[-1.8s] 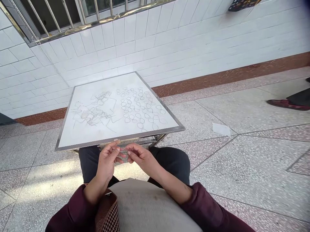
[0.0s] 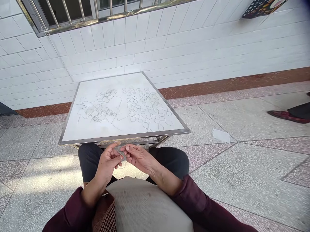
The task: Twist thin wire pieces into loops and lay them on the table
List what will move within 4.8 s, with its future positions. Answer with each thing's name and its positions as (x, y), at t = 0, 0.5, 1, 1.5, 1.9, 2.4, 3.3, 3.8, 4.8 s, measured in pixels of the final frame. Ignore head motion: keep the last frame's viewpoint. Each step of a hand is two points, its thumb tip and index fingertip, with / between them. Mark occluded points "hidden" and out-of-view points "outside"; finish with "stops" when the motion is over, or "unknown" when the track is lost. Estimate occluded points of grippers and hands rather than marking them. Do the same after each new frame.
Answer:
thin wire piece: (124, 157) (124, 156) (123, 157) (123, 154) (122, 158) (121, 159) (122, 156) (119, 152) (120, 153)
left hand: (123, 156)/(120, 143) (125, 155)/(121, 143) (125, 156)/(122, 143) (125, 154)/(120, 141) (125, 160)/(119, 143) (124, 161)/(121, 144) (123, 159)/(117, 142) (120, 153)/(113, 140) (121, 153)/(116, 141)
right hand: (125, 147)/(122, 149) (125, 146)/(126, 148) (126, 147)/(125, 148) (125, 146)/(123, 147) (118, 152)/(116, 155) (119, 152)/(119, 158) (123, 146)/(122, 150) (122, 144)/(120, 148) (120, 145)/(119, 147)

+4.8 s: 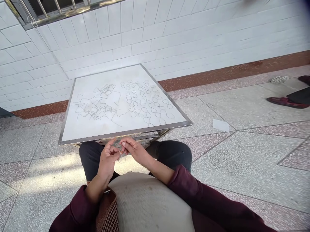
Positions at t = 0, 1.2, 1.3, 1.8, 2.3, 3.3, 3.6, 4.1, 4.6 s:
thin wire piece: (122, 151) (117, 146) (117, 146) (118, 145) (118, 145) (122, 148) (122, 150) (122, 153) (122, 153)
left hand: (122, 151)/(116, 139) (114, 144)/(109, 137) (114, 142)/(110, 136) (117, 143)/(112, 135) (116, 144)/(112, 136) (119, 149)/(115, 140) (121, 151)/(117, 142) (123, 154)/(118, 140) (122, 153)/(117, 140)
right hand: (122, 143)/(120, 145) (118, 150)/(119, 148) (118, 149)/(118, 148) (120, 147)/(120, 147) (121, 151)/(117, 152) (122, 145)/(120, 144) (123, 145)/(123, 146) (121, 150)/(123, 152) (121, 151)/(122, 152)

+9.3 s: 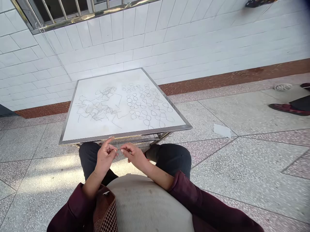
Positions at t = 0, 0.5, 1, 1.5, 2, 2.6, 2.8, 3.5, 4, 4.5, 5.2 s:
right hand: (121, 150)/(121, 152) (123, 148)/(123, 149) (125, 146)/(123, 144) (126, 147)/(123, 144) (127, 147)/(122, 147) (125, 150)/(120, 150) stops

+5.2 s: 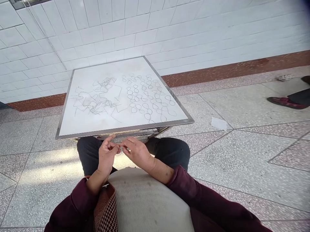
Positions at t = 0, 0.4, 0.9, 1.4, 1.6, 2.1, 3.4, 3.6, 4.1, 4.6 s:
right hand: (124, 146)/(122, 148) (124, 145)/(121, 148) (124, 144)/(121, 146) (125, 145)/(121, 148) (126, 145)/(122, 148) (125, 144)/(122, 144) (126, 142)/(124, 141) (127, 140)/(124, 140) (124, 139)/(125, 140) (125, 137)/(126, 138)

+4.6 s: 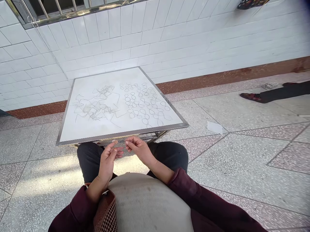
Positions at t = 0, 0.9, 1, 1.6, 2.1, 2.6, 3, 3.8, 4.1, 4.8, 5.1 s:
thin wire piece: (122, 147) (123, 148) (123, 147) (122, 150) (123, 151) (123, 151) (124, 151) (122, 156) (123, 159) (123, 161) (124, 161)
left hand: (117, 147)/(117, 142) (120, 149)/(118, 142) (121, 150)/(118, 142) (121, 149)/(117, 142) (121, 151)/(117, 145) (122, 151)/(118, 144) (122, 151)/(118, 143) (121, 153)/(117, 144) (123, 154)/(119, 146) (126, 160)/(118, 142) (128, 161)/(123, 145)
right hand: (125, 141)/(126, 142) (123, 144)/(124, 143) (123, 144)/(124, 143) (124, 148)/(121, 145) (124, 147)/(123, 146) (123, 147)/(124, 147) (126, 148)/(123, 143) (124, 150)/(122, 153) (125, 152)/(123, 155) (121, 156)/(119, 160) (121, 155)/(121, 160)

